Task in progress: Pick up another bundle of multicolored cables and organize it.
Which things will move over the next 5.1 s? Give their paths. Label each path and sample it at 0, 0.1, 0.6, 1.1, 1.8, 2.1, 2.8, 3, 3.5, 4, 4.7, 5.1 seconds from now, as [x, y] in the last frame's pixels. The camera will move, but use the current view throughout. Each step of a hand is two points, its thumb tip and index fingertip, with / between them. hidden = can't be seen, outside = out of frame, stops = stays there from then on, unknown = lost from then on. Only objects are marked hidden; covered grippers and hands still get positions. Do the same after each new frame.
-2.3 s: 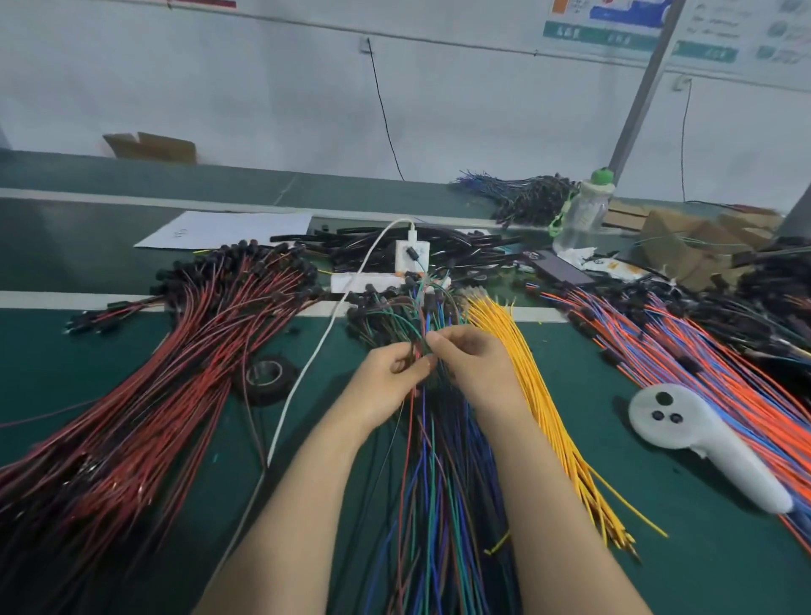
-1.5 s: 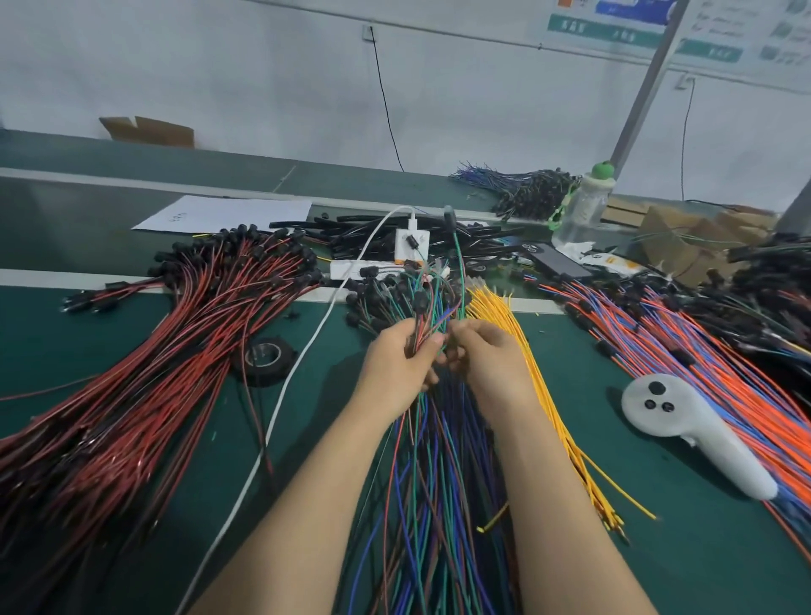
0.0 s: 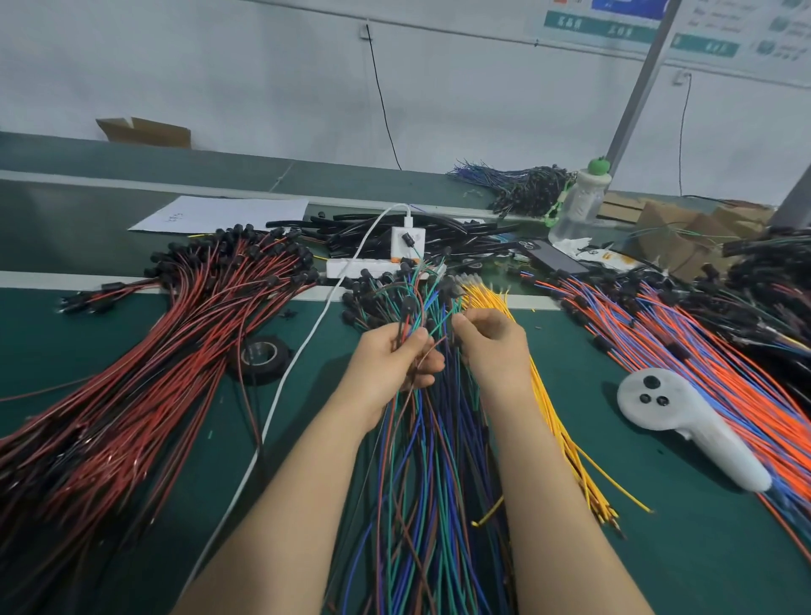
multicolored cable bundle: [418, 336] [416, 336] [421, 338] [402, 330] [432, 376] [416, 346] [410, 337] [415, 333] [445, 358] [389, 322] [436, 361] [460, 356]
left hand: [424, 328]/[434, 343] [429, 329]/[436, 341] [432, 331]/[444, 347] [407, 316]/[422, 334] [451, 341]/[469, 371] [408, 310]/[436, 331] [399, 301]/[422, 307] [401, 299]/[420, 303] [447, 320]/[464, 352] [389, 225]/[409, 218] [441, 298]/[464, 305] [475, 306]/[486, 307]
right hand: [455, 311]/[457, 317] [457, 313]/[470, 308] [449, 312]/[441, 330] [478, 334]/[468, 343] [461, 315]/[445, 331] [419, 323]/[428, 314] [420, 323]/[423, 298] [417, 318]/[422, 296] [448, 307]/[456, 296] [527, 350]/[527, 356] [526, 356]/[535, 368] [508, 310]/[507, 313]

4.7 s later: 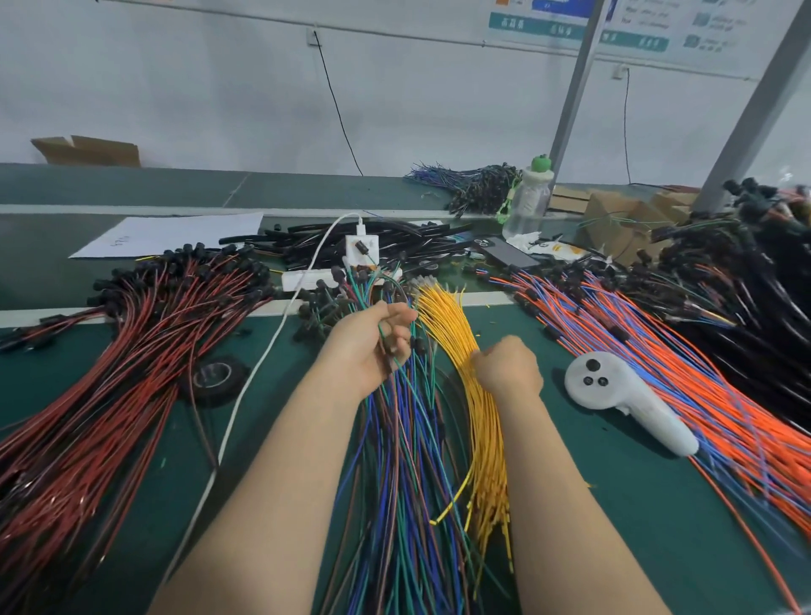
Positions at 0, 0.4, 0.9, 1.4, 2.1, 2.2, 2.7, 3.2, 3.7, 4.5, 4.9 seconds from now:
multicolored cable bundle: [390, 365] [414, 358] [441, 241] [479, 335] [406, 270] [395, 269] [431, 269] [448, 284] [460, 285] [485, 279] [496, 282]
left hand: [390, 304]/[412, 309] [424, 309]/[436, 309] [426, 108]/[417, 106] [482, 275]/[502, 281] [371, 192]/[392, 200] [367, 196]/[385, 214] [427, 231]/[454, 281] [419, 293]/[420, 337] [376, 285]/[403, 302] [403, 286]/[425, 276] [395, 280]/[416, 277]
right hand: [481, 351]/[491, 362] [456, 310]/[455, 313] [584, 328]/[589, 338] [533, 330]/[540, 320] [410, 268]/[405, 312] [397, 260]/[381, 294] [486, 149]/[471, 173] [516, 209]/[503, 239] [473, 233]/[457, 263] [486, 244]/[478, 265] [468, 247]/[478, 267]

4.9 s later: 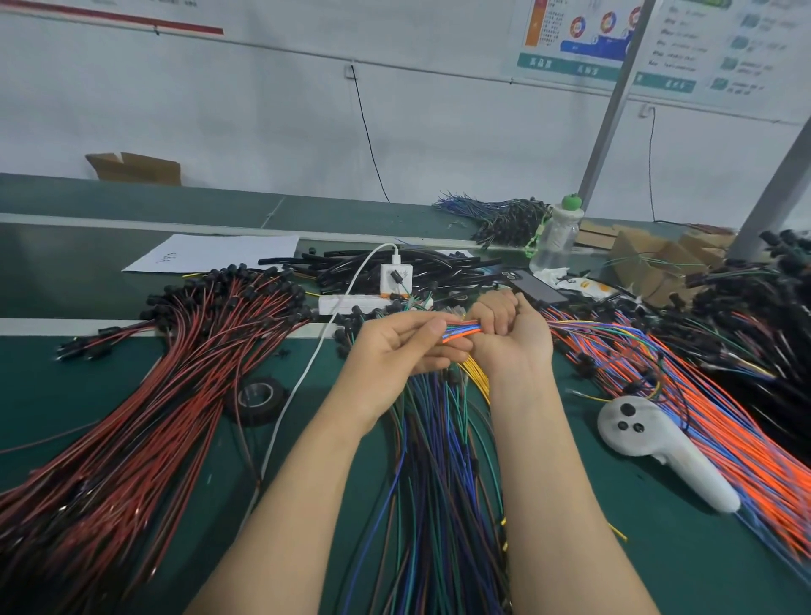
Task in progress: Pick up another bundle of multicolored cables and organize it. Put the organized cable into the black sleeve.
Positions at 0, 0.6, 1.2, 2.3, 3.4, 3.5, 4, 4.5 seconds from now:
multicolored cable bundle: [539, 325] [519, 330] [535, 310] [578, 316] [548, 353] [537, 351] [588, 403] [589, 396]
black sleeve tube: hidden hidden hidden [452, 264] [326, 308] [299, 348] [351, 370] [366, 341]
left hand: [442, 318]/[463, 317] [399, 289]/[449, 303] [459, 307]/[467, 306] [484, 280]/[486, 275] [444, 358]/[446, 381] [436, 360]/[442, 359] [437, 376]/[439, 381] [428, 384]/[433, 383]
right hand: [508, 287]/[520, 309] [492, 293]/[477, 322] [509, 287]/[512, 301] [551, 296]/[543, 294] [468, 338]/[462, 365] [449, 345]/[450, 370] [563, 358]/[546, 367] [566, 353]/[541, 362]

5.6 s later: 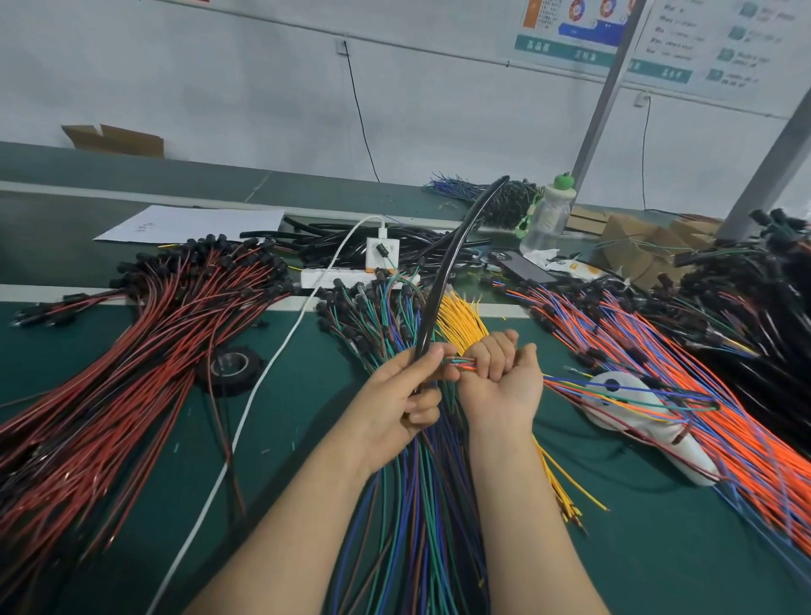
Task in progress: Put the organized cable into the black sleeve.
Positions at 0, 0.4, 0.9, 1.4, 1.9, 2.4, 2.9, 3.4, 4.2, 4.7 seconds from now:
multicolored cable bundle: [564, 387] [559, 387] [555, 384] [564, 383] [580, 396] [581, 393] [579, 388] [569, 370] [539, 359] [531, 352]
black sleeve tube: [446, 264] [441, 263] [436, 259] [337, 329] [357, 341] [362, 346] [357, 344] [340, 336] [315, 330] [285, 334]
left hand: [442, 353]/[458, 354] [441, 353]/[450, 356] [443, 350]/[449, 355] [401, 321]/[416, 322] [421, 341]/[428, 338] [434, 343]/[433, 341] [439, 348]/[442, 343] [429, 335]/[439, 328] [426, 334]/[435, 335] [396, 321]/[402, 316]
right hand: [528, 334]/[515, 338] [513, 329]/[498, 336] [507, 325]/[495, 337] [522, 324]/[504, 333] [548, 336]/[534, 341] [547, 334]/[528, 339] [550, 330]/[526, 334] [531, 313]/[493, 342] [501, 311]/[478, 334] [519, 310]/[459, 330]

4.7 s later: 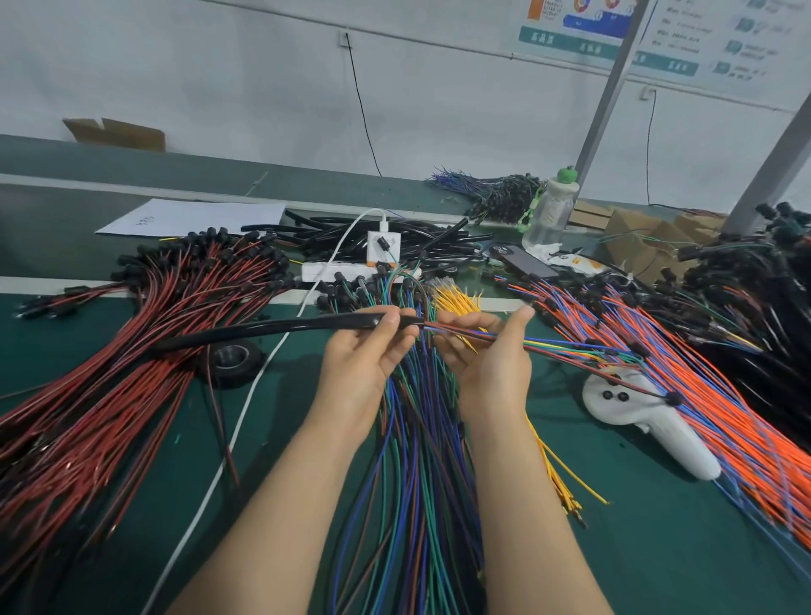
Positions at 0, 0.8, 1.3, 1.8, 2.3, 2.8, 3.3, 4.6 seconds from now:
multicolored cable bundle: [532, 345] [536, 347] [523, 341] [523, 341] [479, 337] [452, 333] [456, 337] [499, 322]
black sleeve tube: [285, 326] [278, 319] [285, 320] [307, 319] [289, 315] [274, 331] [291, 335] [340, 320]
left hand: [396, 313]/[403, 308] [389, 307]/[396, 303] [390, 307]/[395, 305] [419, 319]/[426, 317] [428, 323]/[432, 323] [424, 322]/[430, 322] [429, 325]/[435, 328] [425, 333]/[420, 361]
right hand: [521, 303]/[460, 323] [549, 306]/[490, 330] [490, 291]/[446, 320] [487, 295]/[452, 322] [506, 304]/[479, 329] [474, 304]/[429, 310] [495, 301]/[465, 326] [526, 300]/[497, 305]

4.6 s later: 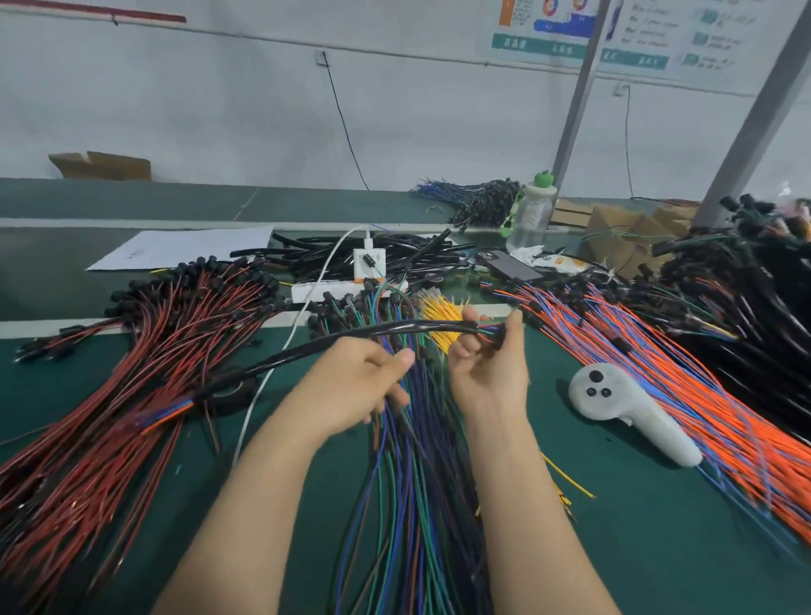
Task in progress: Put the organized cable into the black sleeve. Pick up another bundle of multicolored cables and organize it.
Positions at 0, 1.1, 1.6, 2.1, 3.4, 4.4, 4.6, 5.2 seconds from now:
multicolored cable bundle: [482, 331] outside hidden hidden hidden hidden hidden hidden
black sleeve tube: [329, 341] outside hidden hidden hidden hidden hidden hidden
red, green and black cable bundle: hidden hidden hidden hidden [323, 405] [333, 385] [323, 387] [334, 384]
left hand: [410, 349]/[407, 375] outside [433, 236]/[442, 234] [153, 318]/[161, 313] [323, 347]/[341, 356] [334, 329]/[350, 337] [320, 334]/[340, 345] [342, 342]/[356, 341]
right hand: [505, 308]/[478, 315] outside [447, 236]/[438, 233] [234, 345]/[237, 345] [384, 353]/[394, 365] [345, 356]/[358, 346] [392, 333]/[387, 337] [346, 330]/[345, 345]

